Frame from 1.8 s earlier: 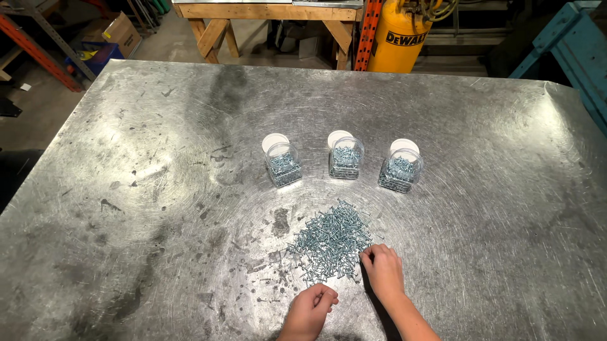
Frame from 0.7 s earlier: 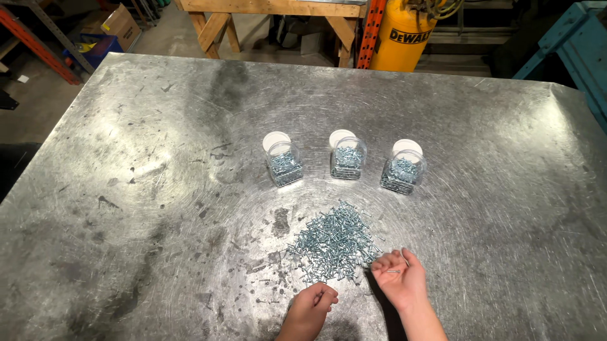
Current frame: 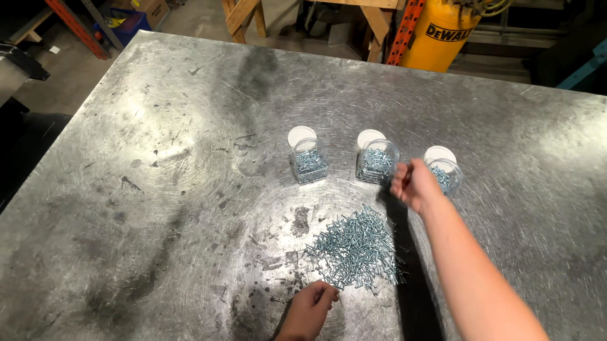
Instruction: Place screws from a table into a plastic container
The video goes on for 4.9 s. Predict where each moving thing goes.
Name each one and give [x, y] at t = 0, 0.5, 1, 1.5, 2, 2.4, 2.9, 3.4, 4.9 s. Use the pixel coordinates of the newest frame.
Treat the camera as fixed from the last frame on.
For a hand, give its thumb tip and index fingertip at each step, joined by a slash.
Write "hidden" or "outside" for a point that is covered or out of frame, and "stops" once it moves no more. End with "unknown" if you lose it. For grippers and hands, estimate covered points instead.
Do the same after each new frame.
small silver screw: hidden hidden hidden hidden [385, 260] [409, 263] [375, 214] [345, 170] hidden
left hand: [333, 291]/[338, 298] [331, 287]/[335, 298] [337, 293]/[344, 302] [336, 301]/[342, 307] [334, 302]/[341, 309] [336, 304]/[342, 310] [332, 301]/[338, 310] [322, 295]/[328, 303] [325, 289]/[333, 277]
right hand: [408, 161]/[405, 168] [408, 138]/[394, 151] [385, 259]/[388, 254] [383, 261]/[385, 262] [384, 262]/[388, 261] [410, 241]/[409, 254] [388, 232]/[383, 244] [354, 154]/[329, 152] [360, 303]/[357, 300]

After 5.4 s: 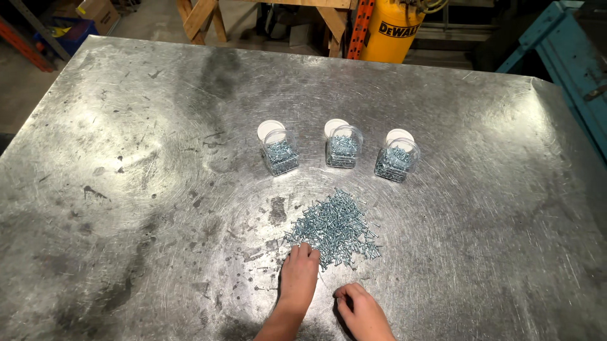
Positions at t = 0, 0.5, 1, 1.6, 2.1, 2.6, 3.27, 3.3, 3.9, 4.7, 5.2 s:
small silver screw: hidden hidden hidden hidden [335, 250] [326, 248] hidden hidden hidden [351, 135] [352, 137]
left hand: [305, 265]/[314, 261] [312, 246]/[311, 247] [326, 251]/[331, 251] [332, 260]/[332, 256] [340, 252]/[337, 251] [323, 240]/[325, 228] [332, 242]/[344, 241] [331, 241]/[343, 238] [337, 194]/[341, 198] [352, 139]/[354, 132] [353, 141]/[354, 136]
right hand: [341, 301]/[338, 299] [343, 289]/[339, 289] [344, 281]/[337, 278] [345, 286]/[338, 284] [352, 285]/[345, 283] [348, 283]/[341, 282] [347, 285]/[341, 283] [347, 285]/[341, 282] [349, 285]/[343, 283] [347, 279]/[343, 277] [349, 282]/[347, 280]

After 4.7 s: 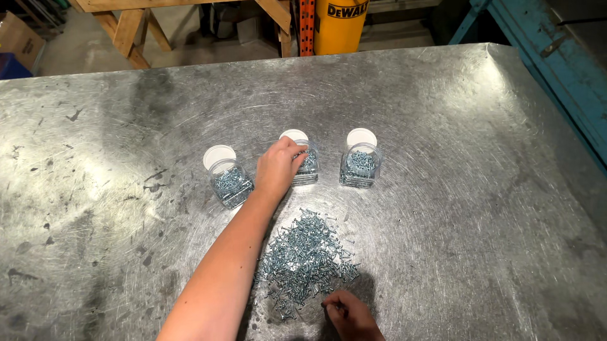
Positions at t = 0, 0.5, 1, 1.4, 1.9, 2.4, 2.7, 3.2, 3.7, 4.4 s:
small silver screw: hidden hidden hidden hidden hidden hidden [290, 291] [296, 311] [300, 308] [302, 311]
left hand: [305, 157]/[306, 148] [309, 156]/[309, 149] [310, 159]/[305, 145] [301, 244]/[293, 234] [296, 285]/[296, 277] [289, 282]/[292, 277] [293, 293]/[297, 295] [301, 313]/[301, 313] [302, 313]/[306, 309] [304, 317]/[302, 312]
right hand: [329, 307]/[324, 305] [331, 310]/[329, 308] [337, 310]/[333, 309] [328, 310]/[323, 310] [319, 325]/[313, 324] [327, 321]/[320, 321] [324, 319]/[320, 320] [319, 318]/[314, 318] [318, 317]/[316, 321] [321, 321]/[317, 323]

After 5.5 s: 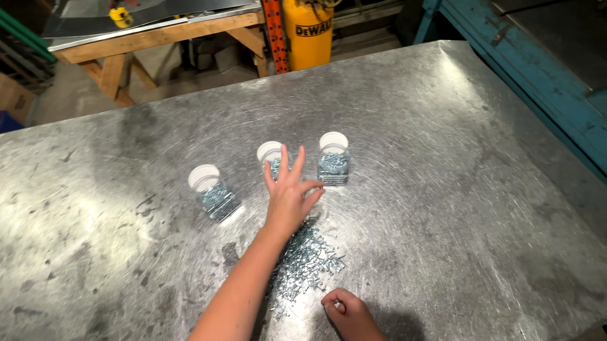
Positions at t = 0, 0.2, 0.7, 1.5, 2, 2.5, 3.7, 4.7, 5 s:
small silver screw: [322, 188] [330, 167] [339, 155] hidden hidden hidden hidden hidden hidden
small silver screw: hidden hidden hidden hidden hidden [305, 283] [285, 300] [226, 207] [207, 190]
left hand: [324, 192]/[321, 188] [332, 172]/[329, 170] [338, 159]/[336, 158] [274, 276]/[271, 263] [267, 323]/[265, 311] [279, 315]/[277, 300] [285, 310]/[284, 304] [269, 322]/[263, 321] [280, 323]/[278, 323]
right hand: [328, 305]/[326, 308] [331, 303]/[327, 302] [346, 301]/[342, 299] [331, 301]/[328, 298] [314, 289]/[316, 283] [304, 287]/[305, 285] [288, 300]/[287, 298] [228, 213]/[231, 208] [209, 195]/[212, 191]

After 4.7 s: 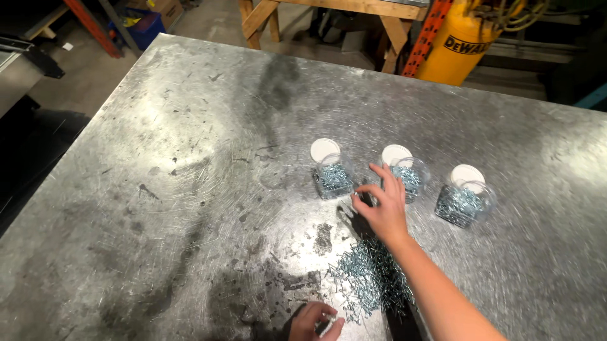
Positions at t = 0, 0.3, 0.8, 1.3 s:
small silver screw: [353, 193] [338, 167] hidden hidden
left hand: [340, 320]/[334, 316] [351, 327]/[345, 324] [355, 326]/[354, 325] [357, 297]/[355, 290]
right hand: [352, 200]/[357, 196] [338, 173]/[343, 171] [361, 238]/[367, 231] [392, 321]/[393, 311]

